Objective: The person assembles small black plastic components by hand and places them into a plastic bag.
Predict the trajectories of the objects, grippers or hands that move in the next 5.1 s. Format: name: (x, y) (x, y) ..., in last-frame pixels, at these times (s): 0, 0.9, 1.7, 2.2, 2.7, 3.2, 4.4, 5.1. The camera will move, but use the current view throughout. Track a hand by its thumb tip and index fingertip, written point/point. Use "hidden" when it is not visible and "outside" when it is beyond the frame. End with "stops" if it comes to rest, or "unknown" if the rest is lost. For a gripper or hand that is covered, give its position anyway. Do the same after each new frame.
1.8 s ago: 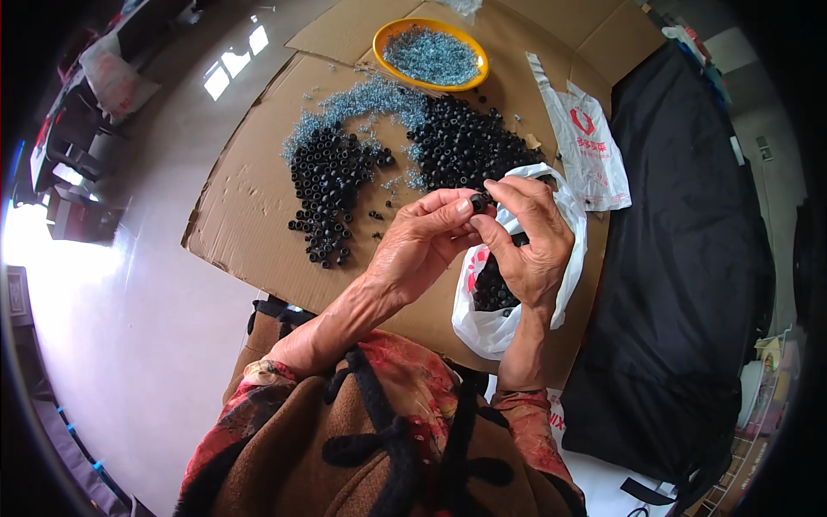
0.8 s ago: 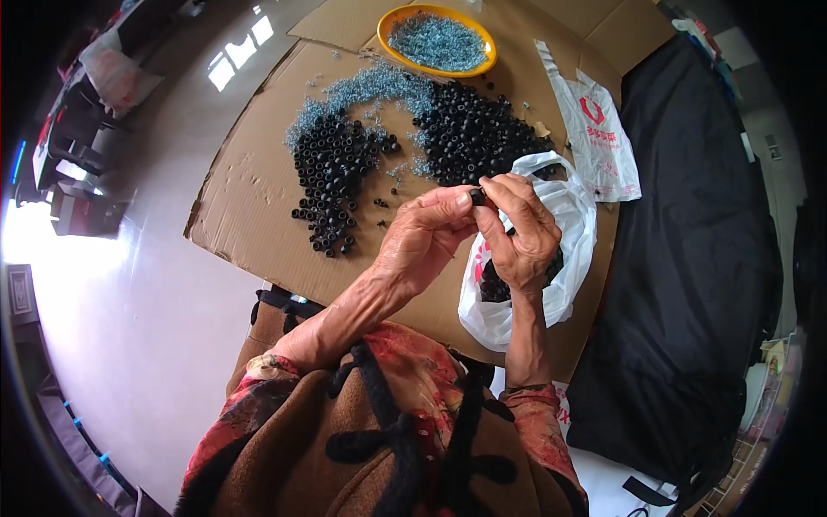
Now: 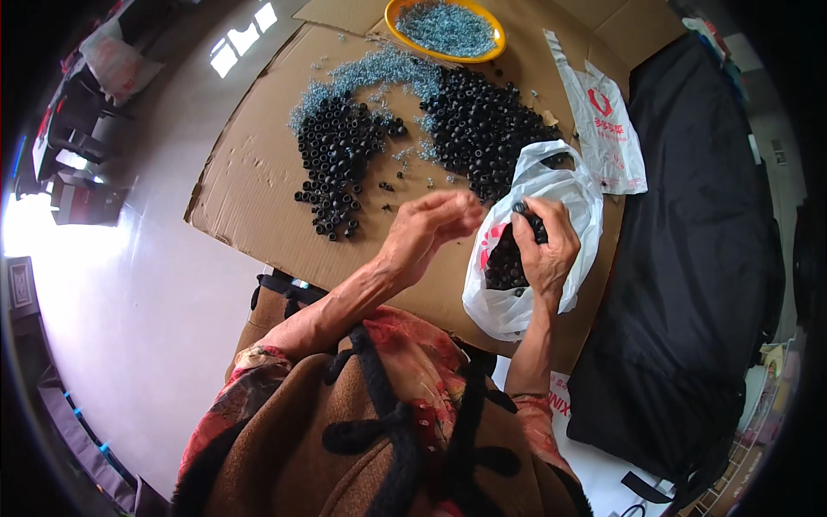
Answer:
black plastic cap: hidden hidden hidden hidden hidden (415, 174) (413, 153) (413, 156)
left hand: (468, 202)/(476, 201) (347, 152)/(354, 151) (357, 161)/(359, 157) (389, 181)/(388, 177) (401, 198)/(403, 179) (413, 185)/(417, 173) (400, 152)/(420, 149) (400, 155)/(420, 151)
right hand: (519, 217)/(529, 201) (401, 181)/(399, 173) (420, 208)/(415, 198) (458, 199)/(455, 193) (454, 176)/(452, 175) (443, 173)/(440, 168) (455, 177)/(455, 175) (447, 175)/(450, 174)

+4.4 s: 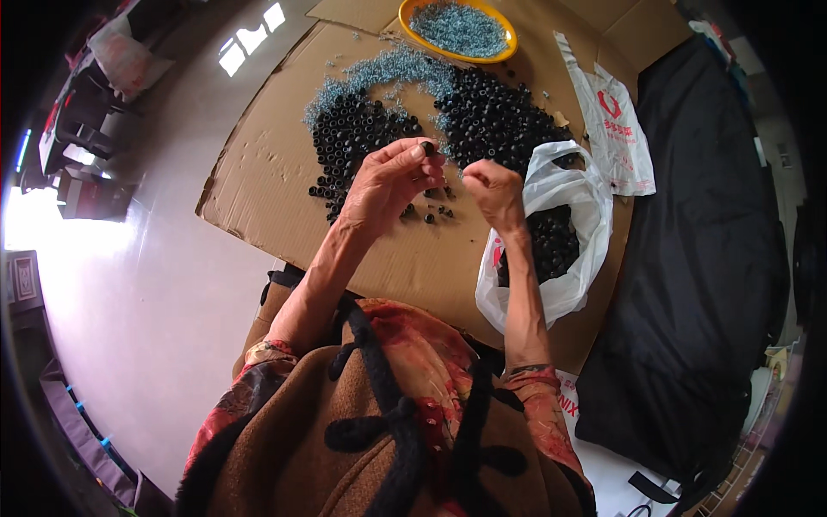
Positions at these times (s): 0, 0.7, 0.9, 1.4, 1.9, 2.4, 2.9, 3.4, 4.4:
black plastic cap: (429, 149) (429, 152) (443, 159) (456, 171) (443, 149) (432, 146) (435, 152) (429, 153) (485, 165)
left hand: (416, 148)/(435, 145) (416, 151)/(435, 147) (434, 159)/(450, 156) (450, 172)/(462, 169) (428, 148)/(445, 144) (420, 147)/(437, 143) (424, 151)/(444, 150) (417, 151)/(435, 150) (469, 162)/(490, 162)
right hand: (468, 175)/(468, 173) (460, 172)/(463, 172) (464, 168)/(467, 167) (457, 176)/(466, 167) (463, 160)/(462, 150) (470, 183)/(469, 178) (469, 182)/(470, 177) (454, 187)/(455, 185) (500, 180)/(510, 166)

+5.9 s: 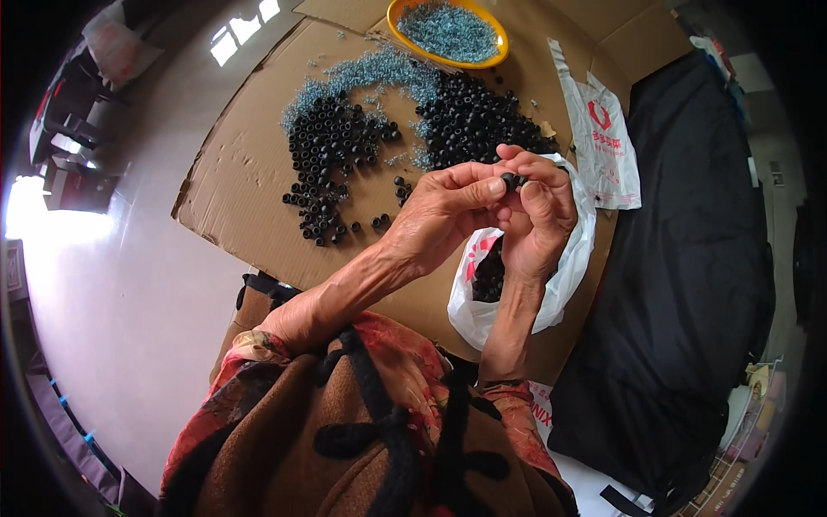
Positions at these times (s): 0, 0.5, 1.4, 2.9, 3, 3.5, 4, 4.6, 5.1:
black plastic cap: (509, 182) (512, 182) (510, 184) (500, 192) (499, 190) (492, 187) (494, 194) (518, 217) hidden
left hand: (492, 179)/(509, 177) (495, 180)/(512, 178) (496, 184)/(506, 179) (482, 188)/(497, 189) (483, 190)/(499, 189) (478, 186)/(494, 185) (479, 193)/(497, 190) (419, 140)/(428, 133) (385, 135)/(395, 132)
right hand: (527, 187)/(523, 169) (519, 187)/(523, 172) (524, 183)/(529, 170) (514, 195)/(515, 183) (511, 199)/(515, 182) (494, 198)/(508, 177) (497, 201)/(510, 184) (522, 226)/(530, 211) (473, 221)/(473, 212)

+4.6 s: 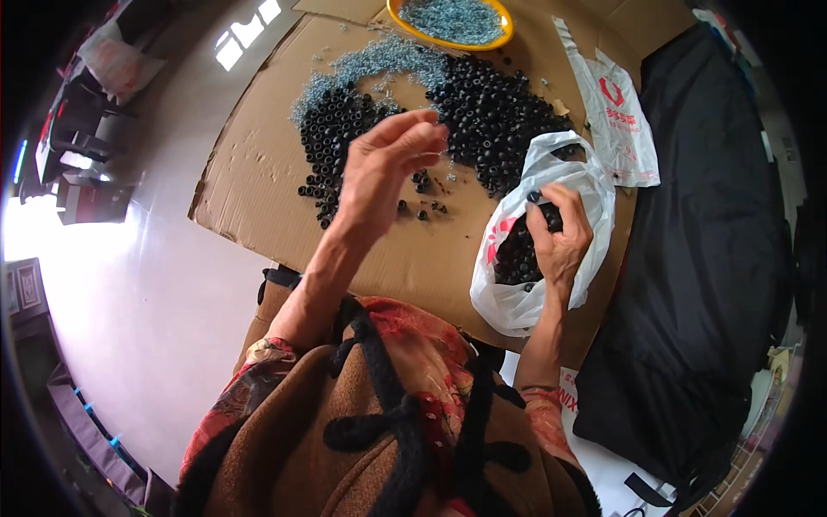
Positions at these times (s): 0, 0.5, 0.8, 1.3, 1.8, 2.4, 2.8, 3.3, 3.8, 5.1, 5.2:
black plastic cap: hidden hidden hidden (437, 175) (467, 175) (450, 146) (423, 137) (413, 134) (433, 154) (447, 161) (441, 154)
left hand: (427, 125)/(436, 118) (392, 122)/(403, 119) (378, 125)/(388, 123) (399, 139)/(410, 138) (458, 185)/(464, 171) (433, 139)/(447, 140) (411, 133)/(422, 134) (400, 133)/(411, 131) (413, 150)/(431, 146) (433, 158)/(450, 153) (427, 151)/(443, 148)
right hand: (538, 206)/(546, 190) (489, 204)/(489, 195) (439, 180)/(437, 175) (444, 183)/(442, 172) (471, 189)/(480, 168) (463, 159)/(458, 139) (468, 174)/(463, 168) (454, 189)/(449, 181) (450, 192)/(450, 184) (450, 172)/(452, 148) (449, 161)/(445, 136)

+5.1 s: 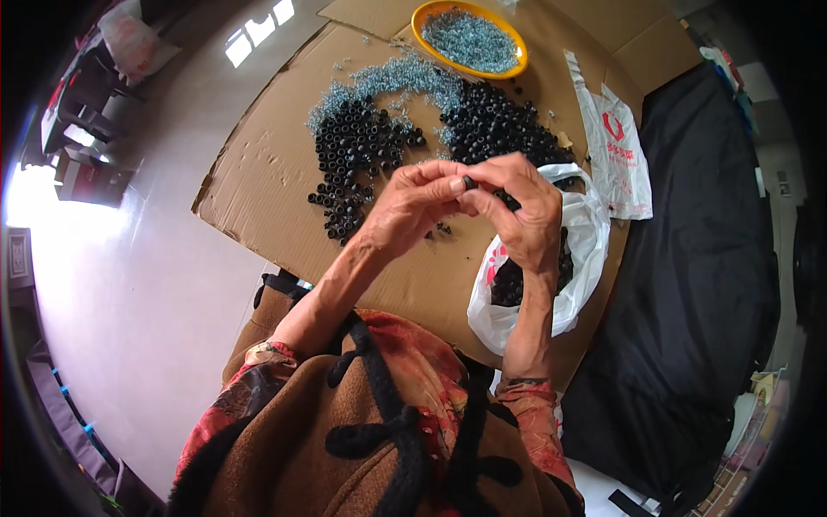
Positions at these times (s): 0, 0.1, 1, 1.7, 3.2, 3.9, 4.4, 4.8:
black plastic cap: (468, 182) (463, 175) (425, 150) hidden (469, 180) (466, 181) (476, 185) (483, 193)
left hand: (455, 179)/(469, 175) (450, 171)/(464, 170) (414, 150)/(428, 150) unknown
right hand: (470, 193)/(475, 171) (470, 182)/(470, 159) (447, 194)/(444, 188) (463, 201)/(462, 196) (500, 180)/(508, 173) (489, 190)/(492, 175) (501, 201)/(515, 182) (493, 205)/(505, 188)

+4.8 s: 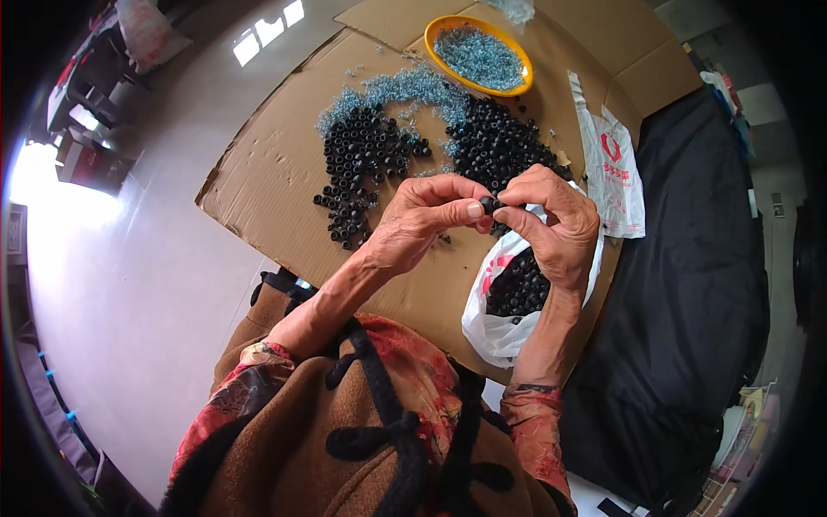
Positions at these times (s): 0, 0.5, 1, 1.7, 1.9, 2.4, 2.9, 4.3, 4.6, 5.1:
black plastic cap: (487, 204) (489, 202) (498, 189) (503, 177) (500, 180) (505, 193) (501, 197) (497, 210) (491, 210) hidden
small black plastic insert: (498, 203) (497, 202) (507, 185) hidden hidden hidden hidden hidden hidden hidden
left hand: (474, 207)/(485, 201) (476, 202)/(488, 198) (483, 191)/(495, 189) (485, 175)/(500, 176) (479, 178)/(494, 180) (488, 192)/(502, 190) (486, 195)/(497, 189) (483, 206)/(489, 203) (477, 204)/(483, 202) (446, 172)/(454, 173)
right hand: (496, 216)/(508, 200) (496, 210)/(504, 193) (510, 198)/(515, 175) (502, 190)/(514, 163) (502, 192)/(516, 165) (504, 204)/(520, 178) (501, 207)/(518, 184) (499, 219)/(509, 204) (491, 218)/(503, 202) (525, 277)/(537, 268)

